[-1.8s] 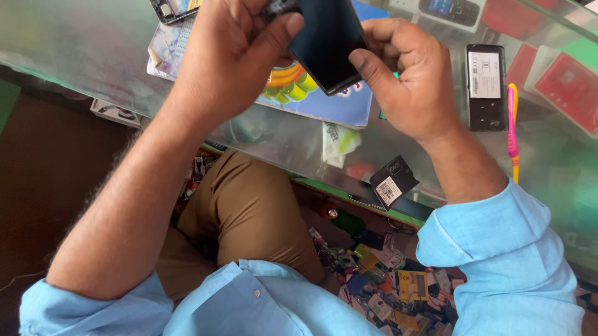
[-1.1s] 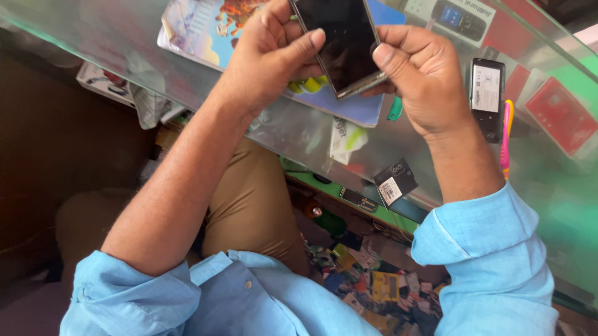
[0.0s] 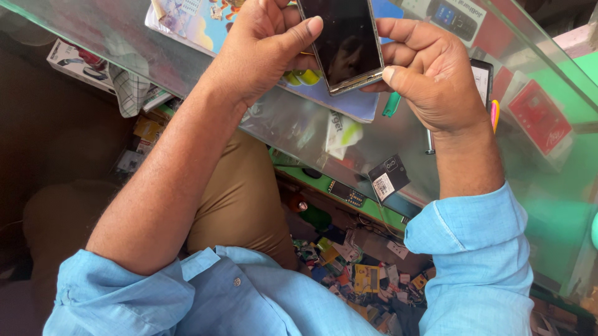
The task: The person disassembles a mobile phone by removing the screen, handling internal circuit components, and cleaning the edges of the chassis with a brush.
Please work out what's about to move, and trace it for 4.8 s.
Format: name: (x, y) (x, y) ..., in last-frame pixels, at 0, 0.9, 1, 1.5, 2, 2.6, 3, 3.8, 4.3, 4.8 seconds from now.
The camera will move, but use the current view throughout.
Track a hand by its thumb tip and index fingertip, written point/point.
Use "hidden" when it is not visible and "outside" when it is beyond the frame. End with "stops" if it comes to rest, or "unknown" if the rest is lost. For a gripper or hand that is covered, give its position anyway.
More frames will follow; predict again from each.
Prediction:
partly disassembled black smartphone: (341, 35) (338, 31) (337, 30) (341, 34) (345, 45) (353, 80) (350, 38) (334, 58) (341, 51) (332, 63)
left hand: (317, 21)/outside (319, 25)/outside (322, 30)/outside (323, 40)/(329, 3) (327, 45)/(341, 11) (341, 75)/(358, 52) (334, 38)/(338, 6) (293, 68)/(317, 24) (287, 74)/(310, 40) (284, 75)/(304, 51)
right hand: (388, 72)/(370, 26) (386, 77)/(371, 35) (382, 77)/(365, 37) (368, 68)/(355, 46) (370, 58)/(356, 42) (391, 32)/(391, 35) (361, 61)/(355, 44) (371, 70)/(361, 53) (374, 59)/(364, 47) (357, 91)/(352, 64)

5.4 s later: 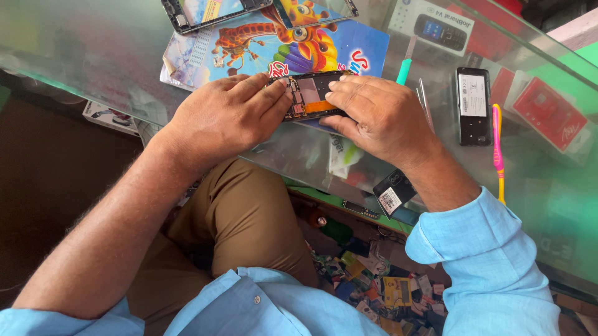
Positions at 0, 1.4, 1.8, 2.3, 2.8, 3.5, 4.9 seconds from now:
partly disassembled black smartphone: (312, 96) (327, 88) (331, 83) (339, 77) (330, 73) (326, 76) (323, 71)
left hand: (266, 111)/(286, 90) (291, 105)/(307, 86) (270, 103)/(291, 79) (291, 74)/(287, 63) (292, 57)/(281, 58) (289, 58)/(274, 66) (350, 127)/(337, 81)
right hand: (326, 125)/(331, 97) (337, 111)/(335, 86) (364, 100)/(373, 85) (375, 84)/(387, 69) (349, 111)/(366, 58) (346, 109)/(361, 70) unknown

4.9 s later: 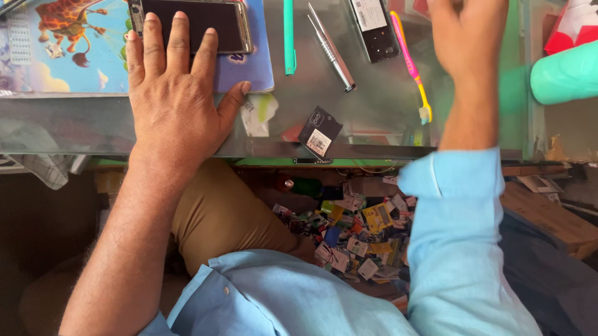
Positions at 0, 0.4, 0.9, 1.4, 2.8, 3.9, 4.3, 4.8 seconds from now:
teal plastic-handled blade tool: (289, 23) (289, 23) (289, 23) (286, 18) (317, 5) (319, 6) (304, 9) (284, 6)
left hand: (245, 84)/(206, 34) (241, 86)/(203, 31) (239, 87)/(201, 31) (238, 85)/(198, 30) (240, 83)/(217, 32) stops

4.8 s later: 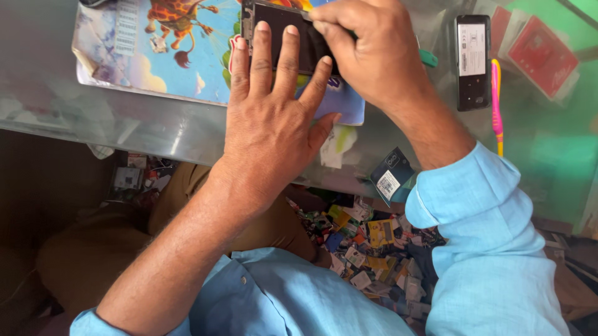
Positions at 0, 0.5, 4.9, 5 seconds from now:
teal plastic-handled blade tool: (423, 56) (382, 38) hidden hidden
left hand: (336, 116)/(327, 57) (338, 116)/(327, 54) (326, 102)/(299, 41) (328, 105)/(305, 42)

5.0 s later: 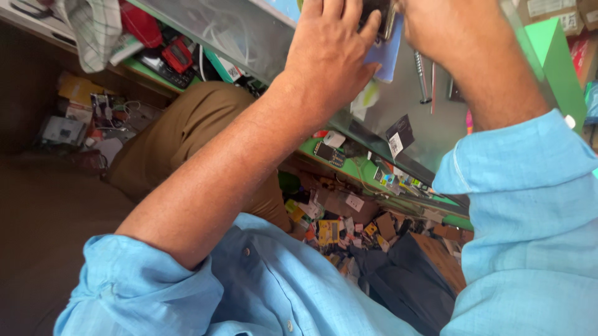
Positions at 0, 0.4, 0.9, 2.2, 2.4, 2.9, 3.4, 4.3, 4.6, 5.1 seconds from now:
teal plastic-handled blade tool: hidden outside outside (497, 17) outside outside outside outside outside outside
right hand: (412, 10)/(413, 3) (403, 21)/(408, 21) (405, 21)/(409, 23) (400, 27)/(409, 28) outside outside outside outside outside outside

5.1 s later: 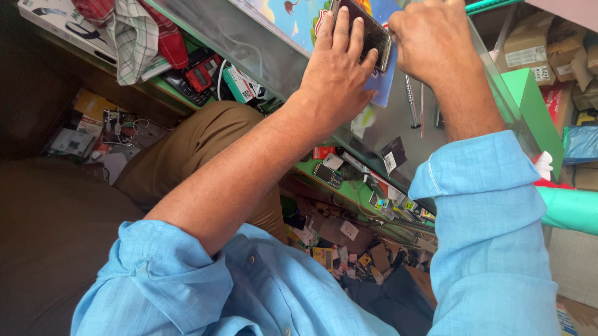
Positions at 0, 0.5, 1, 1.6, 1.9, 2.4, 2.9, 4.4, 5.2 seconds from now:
teal plastic-handled blade tool: (472, 8) (473, 7) (473, 12) (474, 20) (472, 26) (469, 39) (471, 47) (465, 51) (466, 50)
right hand: (401, 34)/(402, 34) (402, 38)/(401, 38) (400, 39)/(402, 43) (402, 42)/(404, 48) (397, 52)/(403, 57) (390, 63)/(400, 65) (392, 65)/(401, 66) (393, 60)/(399, 63) (389, 65)/(399, 65)

